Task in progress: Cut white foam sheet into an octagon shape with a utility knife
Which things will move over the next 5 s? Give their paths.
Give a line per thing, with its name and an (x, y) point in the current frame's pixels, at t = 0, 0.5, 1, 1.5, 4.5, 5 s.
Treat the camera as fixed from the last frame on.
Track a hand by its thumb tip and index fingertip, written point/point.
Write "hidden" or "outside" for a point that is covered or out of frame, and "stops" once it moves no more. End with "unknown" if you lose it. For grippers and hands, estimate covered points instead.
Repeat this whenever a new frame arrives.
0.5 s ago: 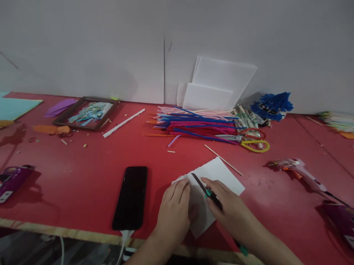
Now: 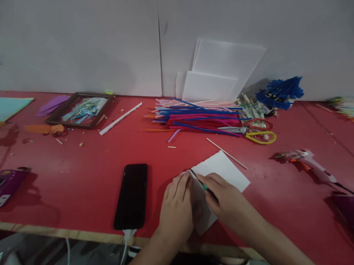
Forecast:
green and black utility knife: (212, 196) (208, 195) (202, 186) (199, 182) hidden (228, 170)
square white foam piece: hidden hidden hidden hidden (225, 178) (177, 128)
left hand: (189, 201)/(191, 177) (191, 200)/(193, 178) (191, 198)/(193, 176) (192, 198)/(193, 176) (216, 162)/(209, 154) (168, 123)/(166, 123)

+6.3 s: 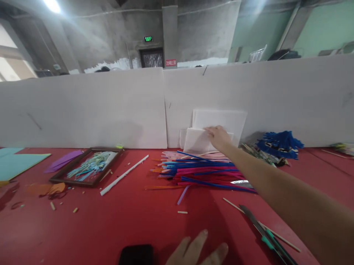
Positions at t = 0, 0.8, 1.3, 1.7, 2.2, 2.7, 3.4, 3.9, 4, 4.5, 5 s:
white foam sheet with a clipped corner: hidden outside (209, 245) (218, 262) (218, 262) (217, 263) outside stops
green and black utility knife: (272, 241) (272, 241) (259, 229) outside outside outside outside outside outside outside outside
right hand: (203, 134)/(204, 128) (278, 263)/(270, 237) (254, 240)/(245, 220) (253, 248)/(234, 215) outside/(222, 234) outside/(226, 250) outside/(226, 256) outside/(226, 252) outside/(226, 252) outside/(226, 255) outside/(227, 257)

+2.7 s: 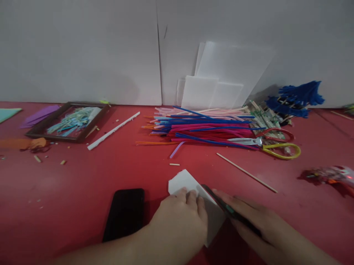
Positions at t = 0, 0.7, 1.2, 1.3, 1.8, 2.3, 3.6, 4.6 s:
green and black utility knife: (237, 216) (237, 218) (236, 218) (237, 219) (230, 214) (229, 214) (236, 222) (234, 218)
left hand: (196, 216)/(200, 200) (190, 212)/(197, 206) (191, 215)/(197, 206) (192, 216)/(198, 206) (192, 215)/(203, 202) (194, 217)/(203, 204) (192, 214)/(202, 204) (189, 215)/(201, 206)
right hand: (231, 216)/(206, 191) (231, 218)/(205, 195) (235, 219)/(206, 193) (237, 219)/(206, 193) (240, 224)/(206, 195) (243, 227)/(206, 196) (239, 224)/(206, 197) (244, 229)/(209, 199)

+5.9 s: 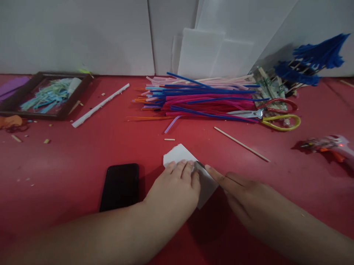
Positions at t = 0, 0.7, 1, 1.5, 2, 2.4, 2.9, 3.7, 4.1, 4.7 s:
white foam sheet with a clipped corner: (192, 174) (192, 174) (192, 174) (192, 176) (196, 189) stops
green and black utility knife: (220, 184) (229, 194) (237, 202) (289, 236) (232, 197) (224, 197) (214, 189) (210, 188) (215, 194) (219, 194)
left hand: (190, 182)/(194, 171) (192, 183)/(194, 173) (191, 186)/(195, 173) (189, 191)/(196, 175) (202, 202)/(202, 180) (189, 193)/(196, 178) (184, 189)/(193, 172) (185, 187)/(192, 170) (183, 188)/(192, 171) (183, 189)/(193, 171)
right hand: (230, 193)/(200, 169) (247, 209)/(212, 181) (262, 227)/(233, 196) (278, 226)/(260, 196) (228, 192)/(206, 168) (222, 192)/(197, 170) (215, 189)/(192, 170) (217, 192)/(191, 168) (227, 198)/(198, 173) (235, 201)/(201, 176)

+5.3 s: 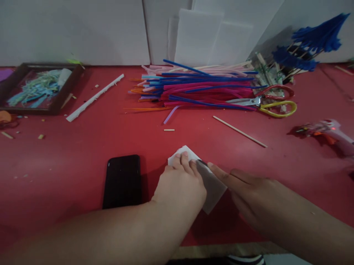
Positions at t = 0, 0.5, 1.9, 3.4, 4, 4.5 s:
white foam sheet with a clipped corner: (198, 177) (198, 177) (189, 160) (190, 165) (193, 143) (193, 146)
green and black utility knife: (220, 180) hidden (240, 144) stops
left hand: (183, 177)/(192, 161) (184, 180)/(190, 162) (191, 132)/(188, 124) (192, 133)/(191, 131) (203, 142)/(194, 127) (208, 147)/(195, 131)

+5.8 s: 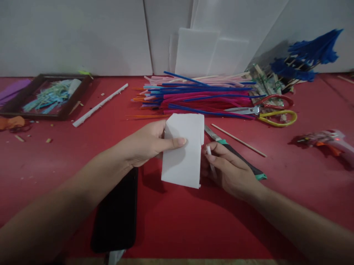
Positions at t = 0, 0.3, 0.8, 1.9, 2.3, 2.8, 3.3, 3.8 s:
white foam sheet with a clipped corner: (183, 151) (189, 164) (186, 170) (193, 166) (195, 168) (192, 173) (186, 165) (180, 153)
short thin white foam strip: (212, 163) (221, 151) (226, 157) (238, 158) (242, 159) (243, 158) (246, 155) (248, 152)
left hand: (197, 148)/(188, 134) (202, 158)/(195, 145) (198, 161)/(194, 148) (205, 154)/(197, 137) (213, 177)/(204, 142) (209, 175)/(207, 144) (212, 157)/(205, 136) (201, 136)/(203, 129)
right hand: (205, 155)/(207, 156) (212, 150)/(210, 157) (208, 158)/(204, 163) (217, 159)/(215, 161) (218, 160)/(216, 163) (220, 159)/(218, 163) (221, 155)/(217, 159) (225, 151)/(220, 156)

